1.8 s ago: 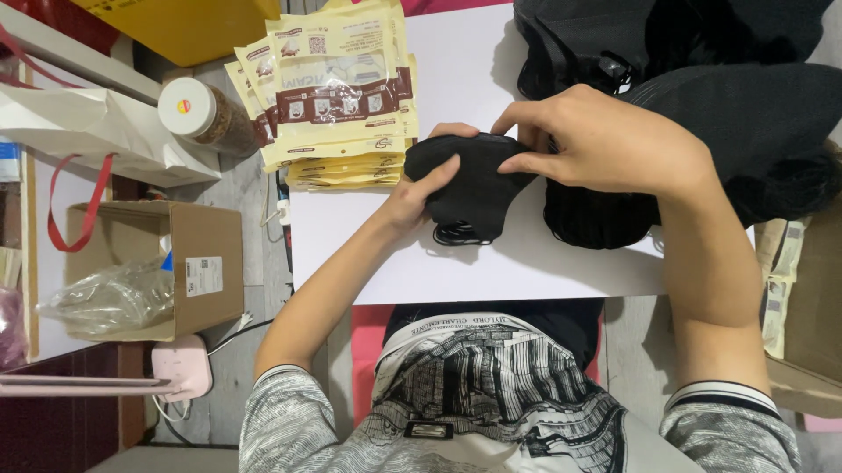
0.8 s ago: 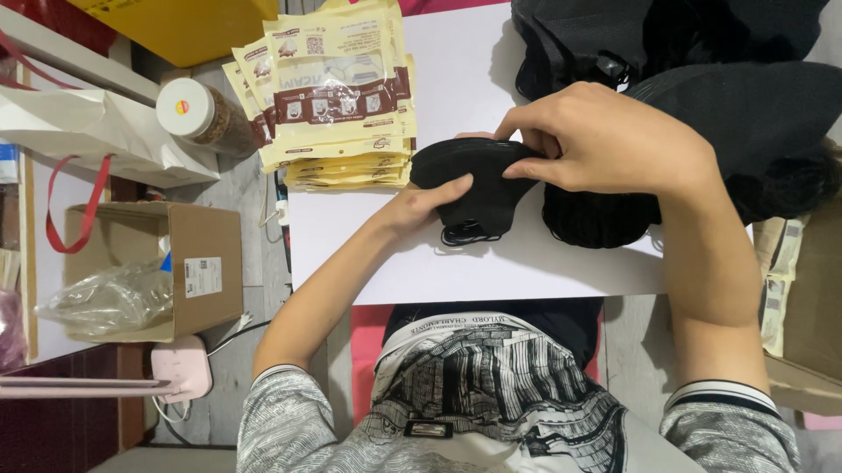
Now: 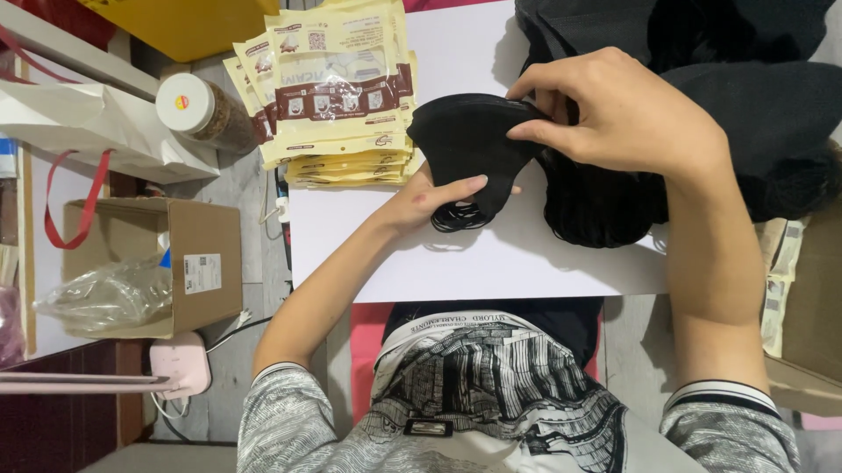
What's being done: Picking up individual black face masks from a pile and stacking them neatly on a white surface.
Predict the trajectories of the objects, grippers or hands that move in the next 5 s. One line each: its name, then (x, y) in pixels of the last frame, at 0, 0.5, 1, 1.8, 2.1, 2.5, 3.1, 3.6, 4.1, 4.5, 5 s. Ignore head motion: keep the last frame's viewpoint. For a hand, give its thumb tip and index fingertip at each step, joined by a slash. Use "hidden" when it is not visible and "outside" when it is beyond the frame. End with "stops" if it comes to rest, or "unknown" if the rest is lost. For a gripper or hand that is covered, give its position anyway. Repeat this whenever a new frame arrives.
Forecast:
small stack of black face masks: (471, 150) (471, 149) (474, 146) (473, 142) (472, 141) (472, 139) (474, 141) (475, 140) (477, 133) (471, 127) (467, 126)
left hand: (484, 182)/(504, 158) (483, 173)/(510, 149) (486, 173)/(505, 155) (485, 168)/(506, 148) (485, 168)/(506, 150) (484, 174)/(507, 146) (486, 173)/(507, 153) (487, 174)/(509, 154) (484, 167)/(512, 147) (483, 157)/(502, 143) (479, 154)/(499, 139)
right hand: (517, 134)/(517, 106) (515, 132)/(520, 106) (518, 129)/(521, 100) (516, 123)/(522, 96) (515, 122)/(521, 95) (515, 120)/(520, 96) (517, 124)/(523, 94) (516, 122)/(523, 91) (583, 79)/(591, 56) (622, 105)/(624, 68) (629, 123)/(638, 77)

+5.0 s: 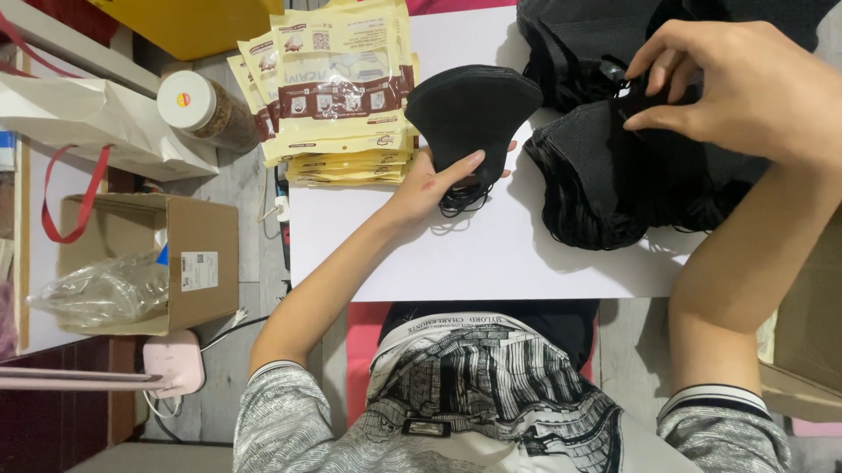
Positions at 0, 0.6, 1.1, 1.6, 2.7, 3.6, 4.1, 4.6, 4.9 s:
small stack of black face masks: (471, 127) (470, 128) (468, 126) (471, 129) (472, 130) (474, 132) (476, 136) (482, 142) (485, 146)
left hand: (482, 156)/(501, 141) (482, 155)/(501, 139) (480, 154)/(499, 139) (482, 157)/(501, 144) (483, 159)/(500, 148) (484, 161)/(499, 151) (488, 164)/(505, 152) (492, 171)/(514, 150) (494, 173)/(513, 152)
right hand: (630, 128)/(639, 83) (637, 132)/(632, 83) (635, 132)/(633, 100) (634, 129)/(635, 96) (668, 119)/(657, 82) (672, 124)/(674, 87) (674, 125)/(679, 83) (674, 123)/(675, 80) (675, 118)/(672, 75)

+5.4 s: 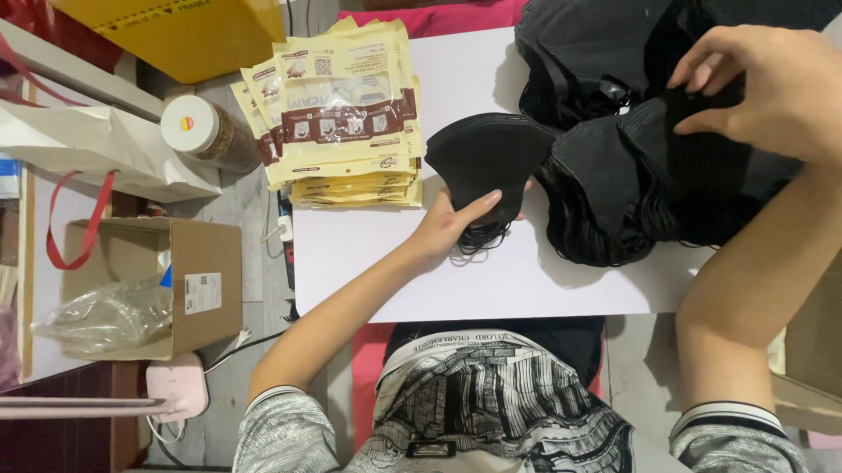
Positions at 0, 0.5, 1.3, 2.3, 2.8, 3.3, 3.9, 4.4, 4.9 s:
black face mask: hidden (739, 161) (739, 161) (738, 155) (736, 148) (744, 136) (745, 120) (743, 114) (740, 107)
left hand: (499, 195)/(519, 178) (500, 192)/(520, 175) (496, 192)/(517, 173) (495, 194)/(515, 177) (495, 193)/(515, 179) (496, 195)/(515, 181) (497, 196)/(514, 184) (516, 192)/(514, 178) (496, 195)/(515, 183)
right hand: (676, 130)/(680, 88) (681, 128)/(681, 88) (674, 127)/(700, 100) (678, 110)/(713, 94) (692, 94)/(719, 84) (729, 67)/(733, 67) (747, 45)/(771, 56) unknown

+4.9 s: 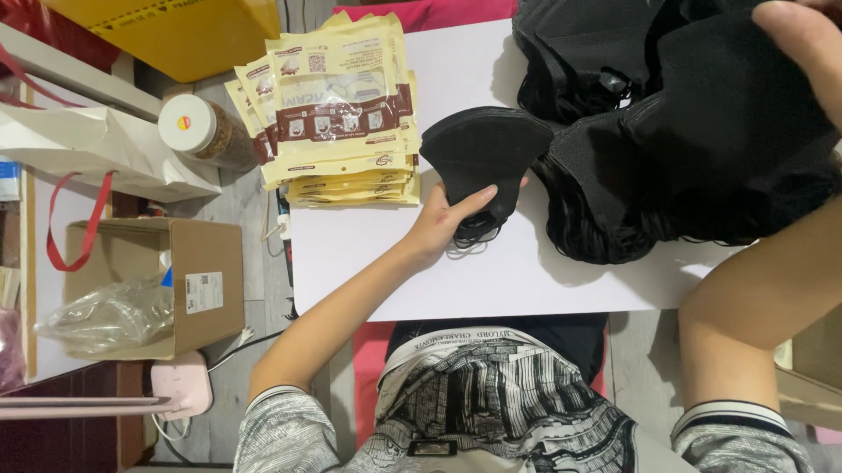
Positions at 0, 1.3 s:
black face mask: (746, 95) (681, 125)
right hand: (764, 7)/(774, 12) (684, 30)/(719, 78)

